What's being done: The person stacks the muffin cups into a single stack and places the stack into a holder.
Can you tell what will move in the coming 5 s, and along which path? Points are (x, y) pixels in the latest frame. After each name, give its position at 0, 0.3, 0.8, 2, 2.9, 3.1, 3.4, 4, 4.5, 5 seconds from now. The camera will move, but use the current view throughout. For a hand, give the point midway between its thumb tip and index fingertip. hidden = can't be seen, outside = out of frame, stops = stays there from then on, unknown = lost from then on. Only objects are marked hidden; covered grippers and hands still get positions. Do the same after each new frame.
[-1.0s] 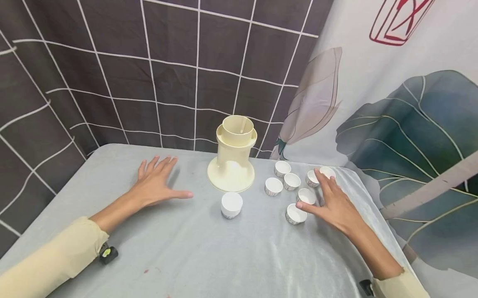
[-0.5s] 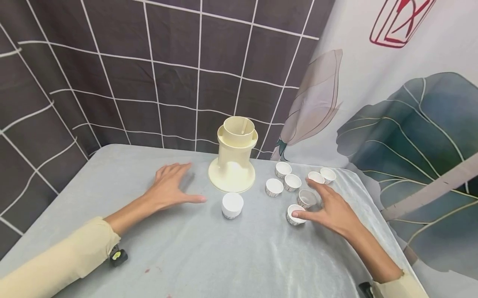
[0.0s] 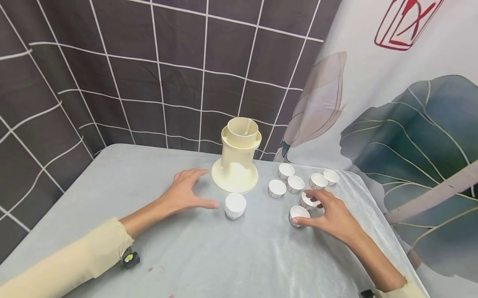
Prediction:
white paper muffin cup: (300, 216) (300, 216) (299, 216) (293, 207) (281, 197) (280, 195) (276, 193) (266, 192) (256, 193) (245, 193)
left hand: (216, 187) (225, 192) (238, 204) stops
right hand: (303, 207) (300, 216) (298, 220) (292, 209) (280, 196) (278, 195) (275, 193) (265, 193) (254, 193) (243, 194)

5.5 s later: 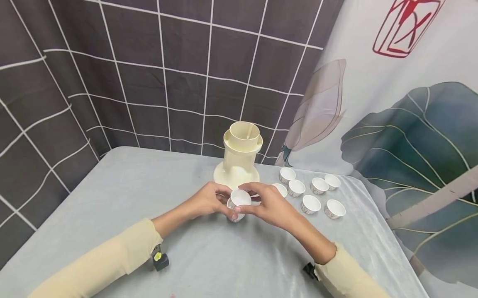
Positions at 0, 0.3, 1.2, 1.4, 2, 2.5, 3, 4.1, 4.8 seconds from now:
right hand: (239, 200) (239, 202) (243, 205) (243, 207) (244, 208) (244, 207) (247, 208) (271, 202) (281, 195)

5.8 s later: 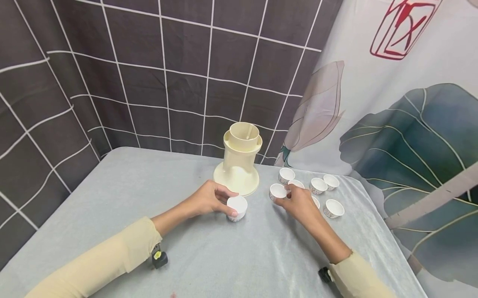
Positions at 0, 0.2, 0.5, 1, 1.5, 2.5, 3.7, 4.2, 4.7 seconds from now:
white paper muffin cup: (278, 193) (279, 193) (278, 192) (276, 192) (274, 191) (266, 188) (250, 188) (245, 193) (242, 198)
right hand: (283, 196) (282, 198) (282, 197) (280, 195) (277, 194) (267, 190) (250, 189) (246, 195) (242, 199)

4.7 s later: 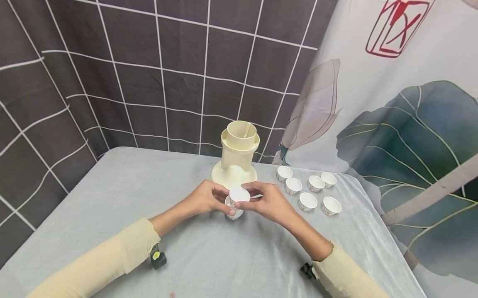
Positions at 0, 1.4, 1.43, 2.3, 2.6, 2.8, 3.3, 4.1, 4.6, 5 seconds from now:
right hand: (240, 198) (240, 203) (240, 203) (239, 205) (239, 206) (239, 205) (240, 205) (245, 207) (254, 205) (261, 203)

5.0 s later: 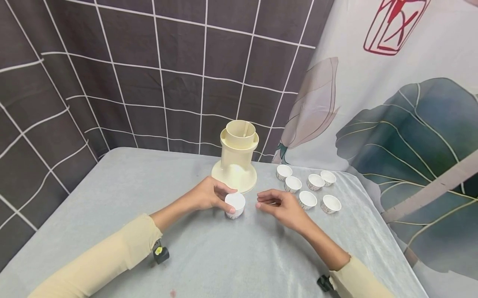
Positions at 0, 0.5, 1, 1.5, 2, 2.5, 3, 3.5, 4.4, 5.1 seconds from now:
white paper muffin cup: (308, 200) (308, 200) (308, 200) (308, 200) (308, 200) (308, 200) (306, 199) (305, 199) (299, 197) (288, 195)
right hand: (260, 202) (268, 199) (279, 192) (290, 190) (299, 188) (308, 187) (308, 196) (308, 199) (300, 195) (288, 192)

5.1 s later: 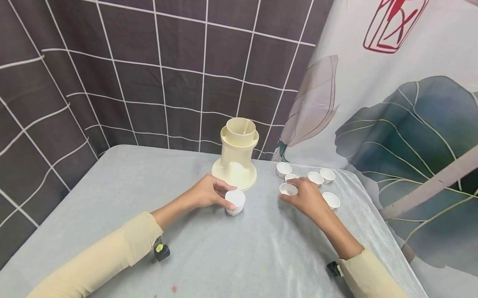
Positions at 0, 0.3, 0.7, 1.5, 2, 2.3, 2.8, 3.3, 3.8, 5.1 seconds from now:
white paper muffin cup: (288, 191) (285, 190) (283, 190) (276, 192) (269, 190) (265, 190) (257, 185) (248, 186) (240, 194) (236, 198)
right hand: (288, 190) (285, 188) (283, 187) (277, 190) (269, 190) (265, 189) (255, 184) (246, 185) (238, 193) (239, 200)

